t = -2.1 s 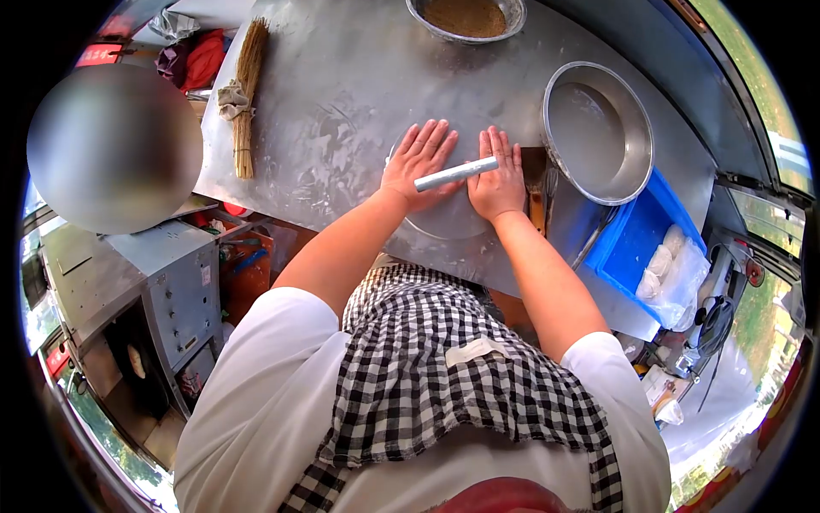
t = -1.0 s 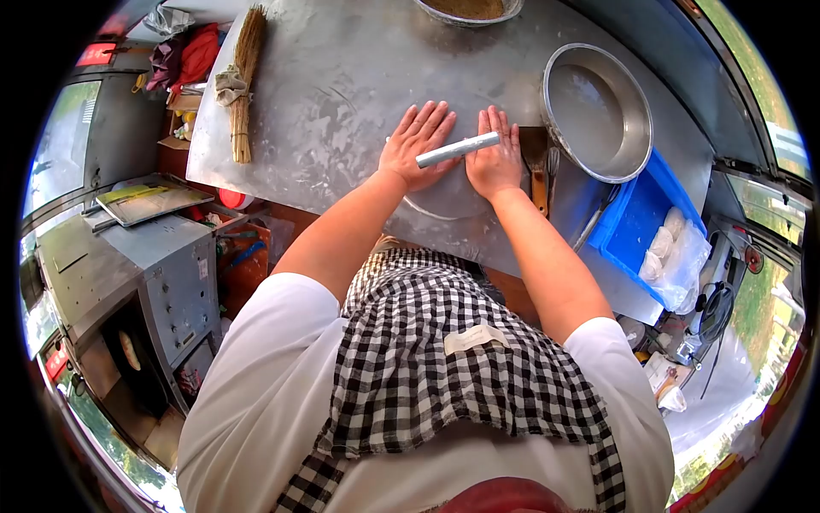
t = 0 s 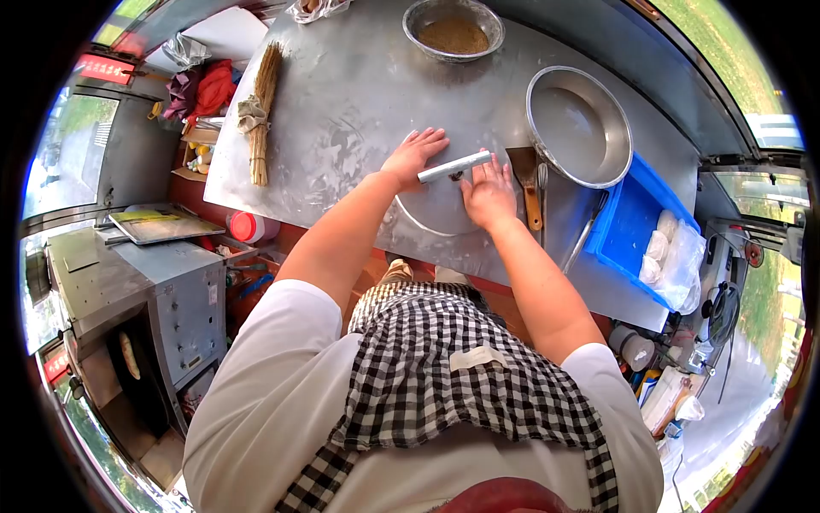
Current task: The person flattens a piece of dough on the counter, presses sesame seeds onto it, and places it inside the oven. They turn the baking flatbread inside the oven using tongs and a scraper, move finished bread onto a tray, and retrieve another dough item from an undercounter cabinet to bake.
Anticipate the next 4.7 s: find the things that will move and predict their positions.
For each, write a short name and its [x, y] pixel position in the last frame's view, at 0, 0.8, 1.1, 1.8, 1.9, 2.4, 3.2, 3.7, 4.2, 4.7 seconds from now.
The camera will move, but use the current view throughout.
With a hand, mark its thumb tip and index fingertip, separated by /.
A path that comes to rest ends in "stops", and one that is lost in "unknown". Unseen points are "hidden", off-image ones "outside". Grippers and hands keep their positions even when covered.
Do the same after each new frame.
round metal dough press with handle: [451, 183] [454, 180] [460, 107] [327, 131] stops
flattened raw dough round: hidden hidden [447, 196] [446, 174] [445, 175] [442, 174] [439, 174] [400, 214] [326, 276] [205, 365]
left hand: [437, 169]/[446, 139] [458, 174]/[458, 167] [436, 91]/[426, 86] [316, 119]/[308, 108] [318, 114]/[307, 98] [325, 142]/[311, 123] [419, 175]/[415, 168] [390, 205]/[405, 195] [325, 258]/[334, 232] [187, 362]/[183, 349]
right hand: [465, 183]/[479, 157] [501, 198]/[515, 177] [532, 194]/[542, 179] [485, 173]/[497, 164] [482, 168]/[495, 161] [480, 173]/[486, 169] [458, 163]/[461, 166] [395, 257]/[406, 250] [340, 331]/[338, 315] [256, 382]/[253, 366]

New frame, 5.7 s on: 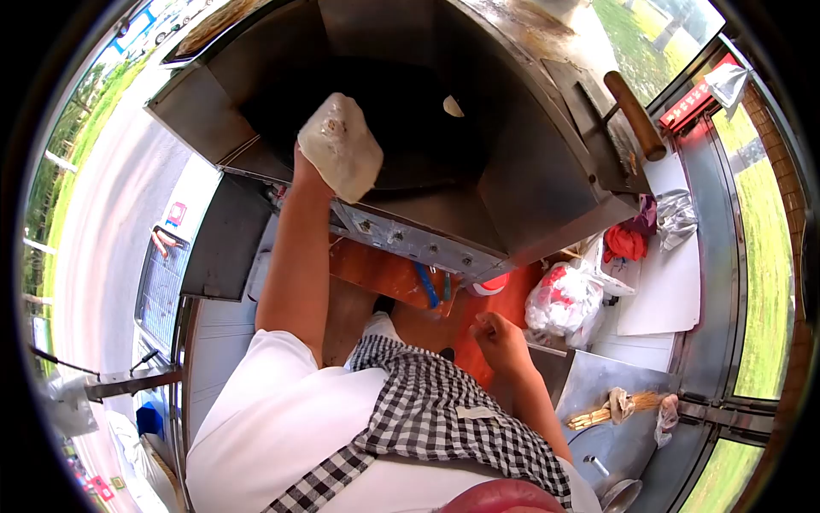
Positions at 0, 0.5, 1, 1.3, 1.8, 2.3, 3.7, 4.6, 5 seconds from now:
flattened raw dough round: [341, 146] [358, 131] [379, 135] [387, 140] [389, 136] [391, 128] [425, 135] [427, 121] [438, 125]
left hand: [355, 138]/[357, 124] [390, 143]/[400, 122] [384, 135]/[382, 110] [390, 127]/[381, 100] [372, 154]/[363, 121] [378, 202]/[387, 159] [410, 131]/[404, 99] [456, 188]/[466, 152] [432, 160]/[434, 127]
right hand: [474, 330]/[481, 319] [420, 279]/[429, 272] [424, 267]/[435, 264] [428, 274]/[438, 270] [437, 281]/[444, 279] [434, 271]/[442, 270] [434, 282]/[442, 284] [429, 282]/[436, 277] [434, 292]/[443, 288]

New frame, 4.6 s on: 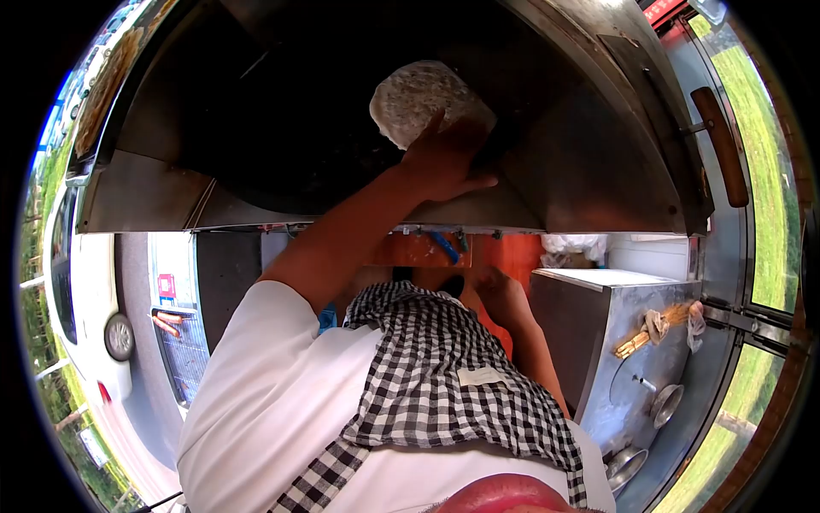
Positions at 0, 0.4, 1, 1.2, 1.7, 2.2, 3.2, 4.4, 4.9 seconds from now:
flattened raw dough round: [430, 106] [441, 106] [440, 101] [442, 99] [445, 93] [438, 83] [438, 83] [438, 83] hidden
left hand: [488, 182]/[485, 132] [448, 152]/[434, 106] [458, 178]/[450, 126] [451, 145]/[431, 98] [458, 148]/[441, 102] [444, 181]/[437, 133] [381, 283]/[371, 245] [360, 323]/[350, 322] [411, 303]/[406, 305]
right hand: [478, 284]/[481, 273] [484, 291]/[489, 281] [482, 283]/[489, 279] [482, 286]/[488, 282] [484, 290]/[492, 280] [489, 288]/[494, 283] [487, 304]/[494, 292] [602, 386]/[605, 383] [601, 436]/[604, 438]

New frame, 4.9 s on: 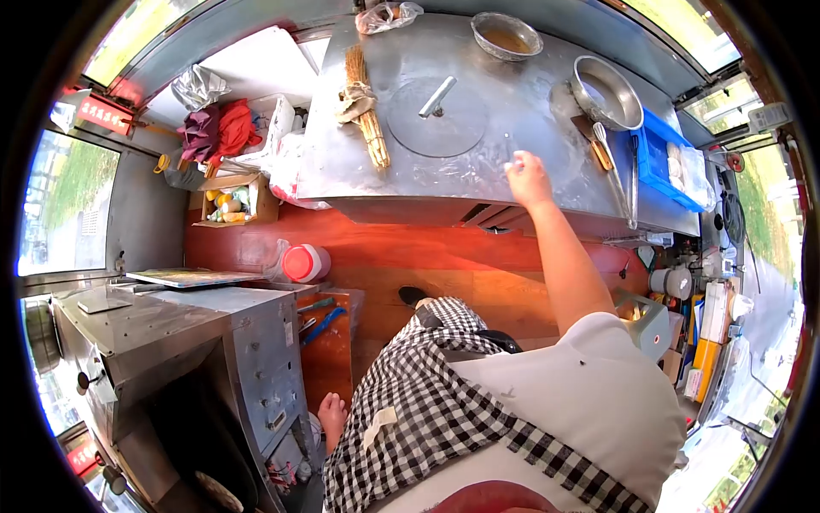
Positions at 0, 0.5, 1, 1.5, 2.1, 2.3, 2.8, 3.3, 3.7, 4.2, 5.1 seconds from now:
metal scraper with wooden handle: [593, 141] [590, 136] [588, 135] [546, 125] [241, 405] [229, 458] [221, 481] [213, 481] [211, 474] [203, 470] [222, 477]
partly baked puffy flatbread: [218, 491] [218, 491] [218, 491] [218, 491] [218, 491] [218, 491] [218, 491] [218, 491] [218, 491] [228, 465] [226, 474]
left hand: [336, 394]/[339, 399] [331, 406]/[333, 411] [327, 415]/[323, 414] [348, 426]/[347, 426] [363, 453]/[365, 452] [372, 467]/[375, 466] [388, 467]/[394, 465] [389, 460]/[395, 457] [393, 462]/[400, 457] [392, 466]/[397, 461] [389, 464]/[392, 460]
right hand: [508, 166]/[517, 156] [592, 156]/[608, 154] [586, 159]/[604, 157] [546, 130]/[545, 148] [272, 402]/[262, 386] [245, 451]/[231, 436] [225, 473]/[214, 460] [216, 473]/[205, 462] [213, 466]/[203, 456] [205, 466]/[195, 456] [222, 467]/[213, 459]

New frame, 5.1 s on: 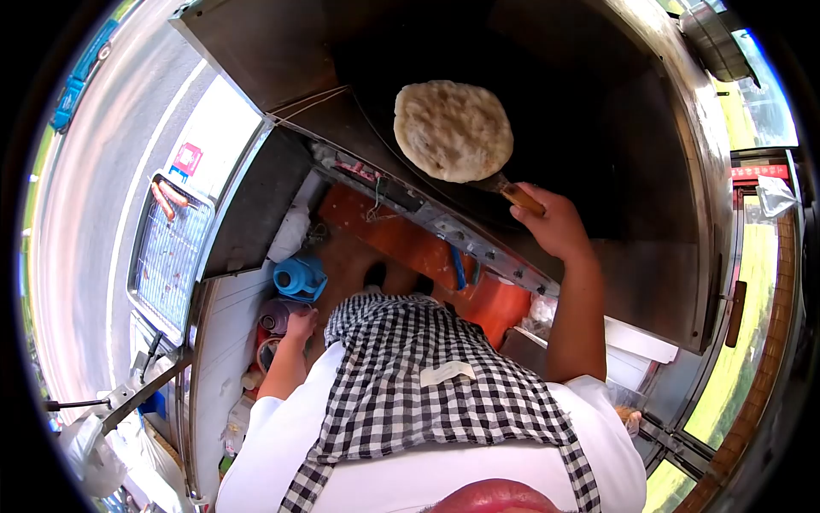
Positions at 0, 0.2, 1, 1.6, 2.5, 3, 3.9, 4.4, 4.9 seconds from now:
metal scraper with wooden handle: [501, 186] [492, 188] [449, 192] [451, 156] [469, 154] [469, 172] [498, 175] [527, 216] [532, 245]
partly baked puffy flatbread: [452, 131] [457, 132] [465, 138] [485, 142] [509, 157] [515, 160] [539, 162] [549, 167] [550, 170]
left hand: [316, 310]/[318, 313] [315, 295]/[317, 298] [307, 290]/[310, 296] [295, 295]/[296, 299] [291, 292]/[291, 293] [291, 292]/[292, 293] [296, 290]/[295, 290] [323, 235]/[321, 220] [337, 220]/[340, 197]
right hand: [515, 210]/[519, 186] [494, 210]/[503, 187] [436, 209]/[439, 208] [435, 150]/[439, 155] [451, 157]/[451, 166] [453, 177]/[450, 183] [486, 183]/[482, 191] [515, 231]/[511, 233] [528, 255]/[523, 258]

